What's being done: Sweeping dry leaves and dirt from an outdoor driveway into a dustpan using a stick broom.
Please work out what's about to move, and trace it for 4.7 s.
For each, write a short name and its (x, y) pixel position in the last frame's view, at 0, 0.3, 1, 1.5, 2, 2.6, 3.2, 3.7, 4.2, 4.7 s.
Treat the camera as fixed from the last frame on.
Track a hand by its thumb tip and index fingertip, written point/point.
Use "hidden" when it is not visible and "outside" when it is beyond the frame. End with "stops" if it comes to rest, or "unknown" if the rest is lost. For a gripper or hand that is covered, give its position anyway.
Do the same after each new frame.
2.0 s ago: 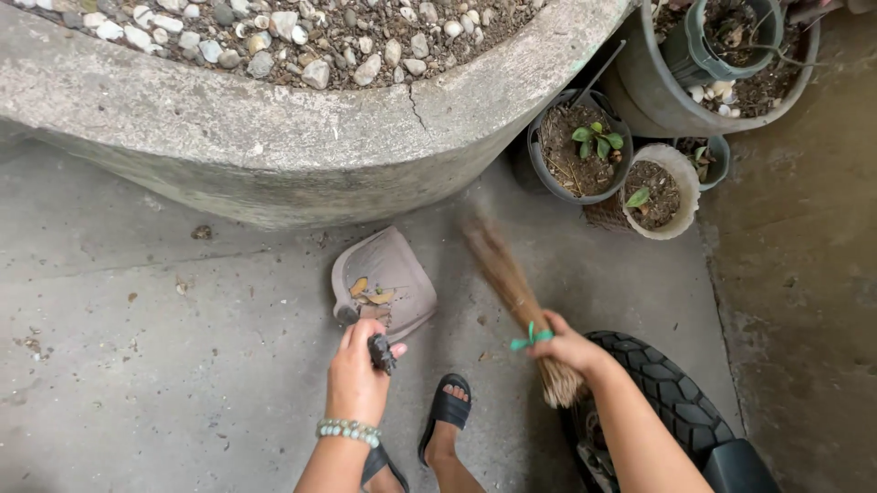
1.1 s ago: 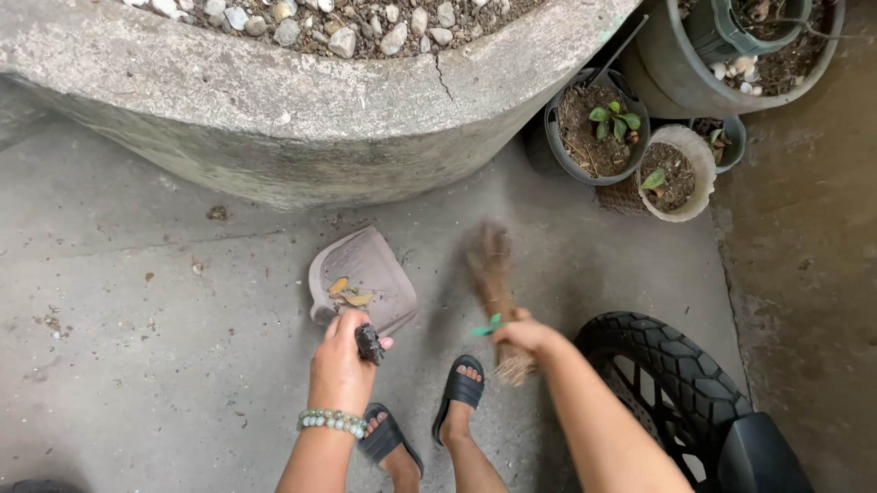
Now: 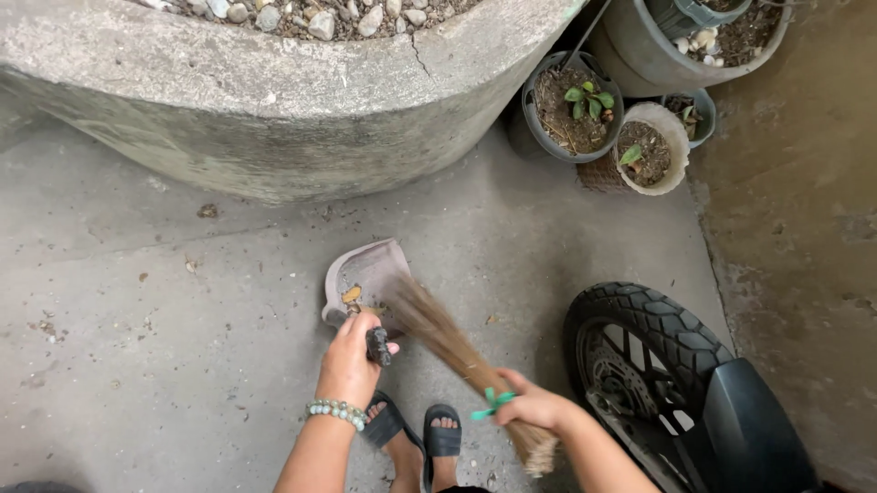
stick broom with green tie: (463, 363) (546, 370) (518, 324) (426, 381) (380, 357) (446, 367) (433, 361) (418, 339) (324, 379) (405, 264)
pink dustpan with black handle: (367, 288) (367, 319) (340, 360) (302, 369) (259, 368) (249, 391) (235, 403) (221, 404) (169, 358) (146, 326)
left hand: (390, 349)/(377, 329) (373, 380)/(360, 358) (337, 430)/(316, 416) (325, 428)/(305, 415) (305, 415)/(281, 401) (287, 446)/(264, 433) (276, 451)/(256, 435) (245, 448)/(219, 432) (224, 395)/(195, 380) (179, 371)/(144, 363)
right hand: (502, 422)/(496, 371) (539, 395)/(544, 383) (525, 370)/(532, 333) (478, 443)/(454, 377) (409, 416)/(400, 360) (441, 403)/(455, 380) (434, 406)/(450, 372) (449, 389)/(449, 339) (358, 426)/(359, 374) (398, 285)/(412, 276)

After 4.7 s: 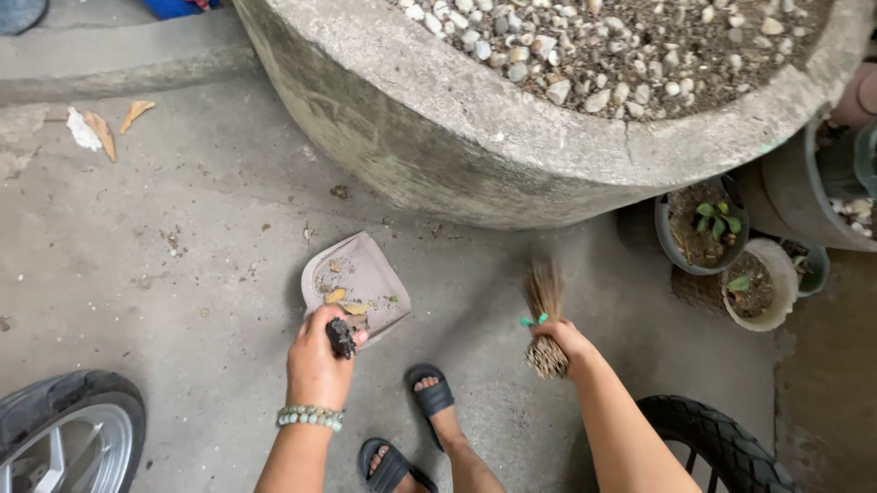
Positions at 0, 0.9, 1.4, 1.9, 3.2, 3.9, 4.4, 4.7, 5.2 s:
stick broom with green tie: (545, 312) (386, 314) (353, 244) (359, 251) (389, 319) (417, 335) (372, 427) (422, 418) (469, 408)
pink dustpan with black handle: (355, 289) (262, 292) (218, 299) (208, 308) (197, 410) (207, 445) (211, 469) (239, 466) (262, 465)
left hand: (365, 338)/(344, 320) (295, 354)/(268, 349) (256, 348)/(222, 348) (270, 346)/(242, 339) (248, 461)/(219, 464) outside outside outside outside
right hand: (537, 330)/(543, 325) (425, 357)/(416, 317) (375, 282)/(375, 244) (375, 294)/(387, 251) (406, 364)/(414, 320) (436, 379)/(438, 332) outside/(410, 425) (421, 476)/(434, 434) (478, 471)/(494, 412)

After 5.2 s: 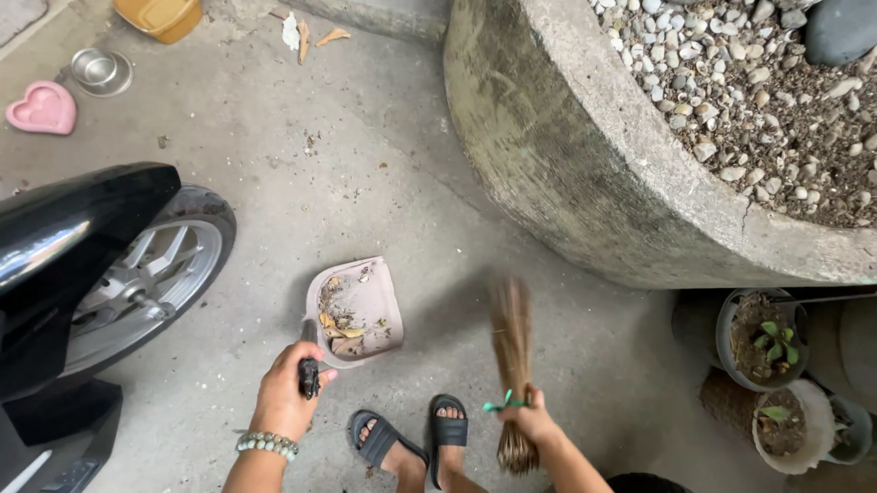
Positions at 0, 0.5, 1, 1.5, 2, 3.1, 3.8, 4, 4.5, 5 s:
stick broom with green tie: (513, 367) (467, 379) (449, 381) (505, 330) (437, 320) (380, 211) (356, 211) (348, 228) (301, 217) (344, 192)
pink dustpan with black handle: (355, 311) (367, 320) (378, 301) (335, 307) (313, 298) (251, 207) (241, 218) (223, 219) (206, 241) (216, 273)
left hand: (333, 377)/(319, 361) (352, 389)/(337, 376) (386, 357)/(375, 341) (318, 373)/(299, 361) (290, 357)/(268, 345) (270, 257)/(245, 248) (268, 258)/(241, 253) (259, 262)/(230, 254) (243, 284)/(215, 280) (248, 334)/(218, 334)
right hand: (504, 418)/(530, 384) (495, 447)/(491, 396) (457, 442)/(468, 395) (487, 370)/(507, 358) (471, 384)/(466, 332) (396, 258)/(396, 216) (387, 252)/(378, 219) (404, 246)/(376, 226) (351, 234)/(334, 213) (361, 229)/(363, 198)

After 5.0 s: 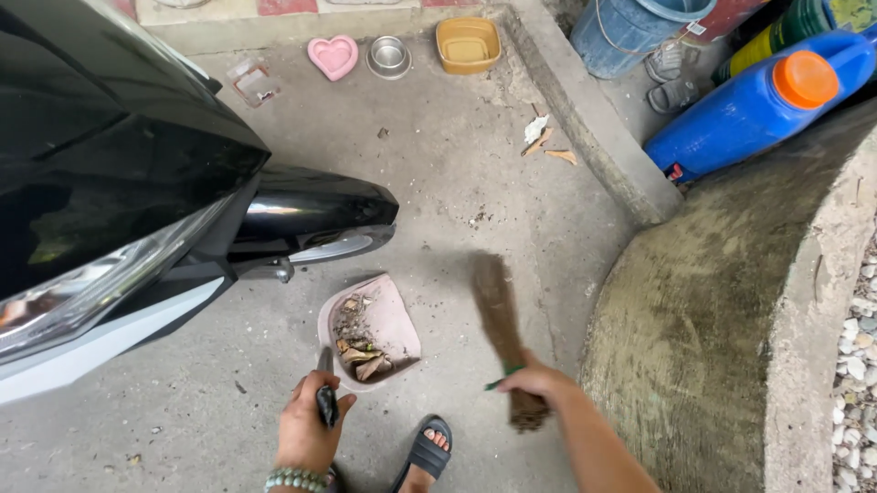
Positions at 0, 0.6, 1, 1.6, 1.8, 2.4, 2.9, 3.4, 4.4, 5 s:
stick broom with green tie: (506, 340) (511, 393) (392, 461) (374, 488) outside (374, 489) (544, 402) (639, 323) (585, 124) (628, 193)
pink dustpan with black handle: (369, 330) (348, 359) (315, 391) (295, 425) (299, 433) (293, 432) (409, 359) (551, 236) (558, 74) (568, 105)
crumpled white paper scrap: (536, 129) (536, 129) (536, 129) (536, 129) (536, 129) (536, 129) (536, 129) (536, 129) hidden (519, 221)
long dry brown leaf: (539, 141) (539, 141) (539, 141) (539, 141) (539, 141) (539, 141) (539, 141) (539, 141) hidden (536, 217)
curled dry orange leaf: (562, 156) (562, 156) (562, 156) (562, 156) (562, 156) (562, 156) (562, 156) (562, 156) (562, 156) (536, 221)
left hand: (351, 404)/(332, 386) (326, 434)/(308, 416) (322, 472)/(309, 453) outside/(293, 476) outside/(288, 484) outside/(282, 488) (380, 431)/(365, 412) (518, 298)/(510, 280) (541, 115)/(532, 97) (555, 148)/(550, 129)
right hand: (498, 391)/(512, 350) (511, 462)/(533, 408) outside/(416, 481) outside outside outside (544, 480)/(558, 429) (644, 373)/(652, 349) (595, 167)/(595, 145) (625, 219)/(632, 213)

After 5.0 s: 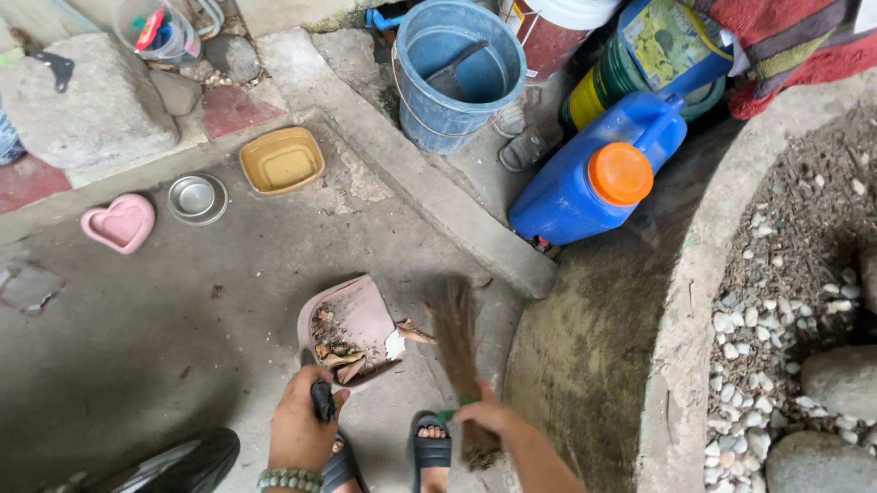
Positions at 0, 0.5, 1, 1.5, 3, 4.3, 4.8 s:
stick broom with green tie: (463, 367) (519, 378) (471, 402) (428, 409) (448, 405) (402, 411) (363, 288)
pink dustpan with black handle: (349, 331) (350, 372) (343, 397) (317, 414) outside outside (228, 373)
crumpled white paper scrap: (395, 345) (399, 337) (366, 376) (355, 379) (333, 435) (319, 409) (303, 343)
long dry brown leaf: (411, 334) (397, 360) (388, 380) hidden hidden hidden hidden
curled dry orange leaf: (415, 333) (365, 345) (341, 364) hidden hidden hidden hidden
left hand: (343, 401)/(328, 383) (336, 450)/(317, 434) (332, 471)/(310, 460) (325, 476)/(298, 475) outside outside (267, 435)/(238, 436)
right hand: (458, 425)/(477, 379) (524, 423)/(536, 379) (505, 459)/(492, 397) (473, 471)/(459, 407) (450, 466)/(469, 405) (448, 476)/(435, 409) (391, 347)/(381, 297)

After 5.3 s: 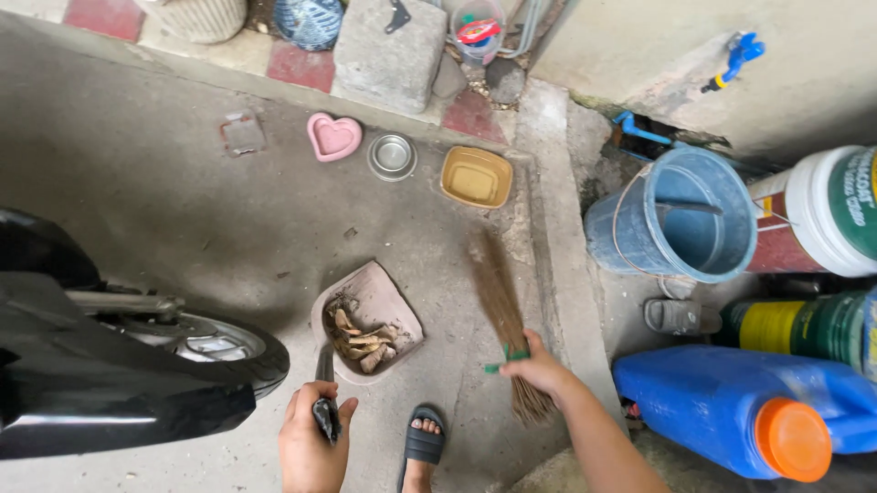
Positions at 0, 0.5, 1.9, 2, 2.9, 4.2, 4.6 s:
stick broom with green tie: (510, 326) (453, 353) (434, 331) (434, 298) (443, 387) (391, 414) (342, 275)
pink dustpan with black handle: (367, 322) (336, 333) (294, 387) (297, 393) (258, 482) (291, 422) (274, 388)
crumpled white paper scrap: hidden hidden (262, 398) (267, 399) (229, 483) (268, 425) (247, 409)
left hand: (350, 410)/(333, 397) (331, 434)/(309, 422) (335, 484)/(306, 483) (335, 488)/(307, 484) outside outside (312, 482)/(277, 489)
right hand: (506, 377)/(524, 331) (502, 421)/(481, 356) (485, 388)/(462, 324) (464, 357)/(460, 297) (440, 442)/(461, 392) (448, 477)/(420, 406) (371, 331)/(370, 274)

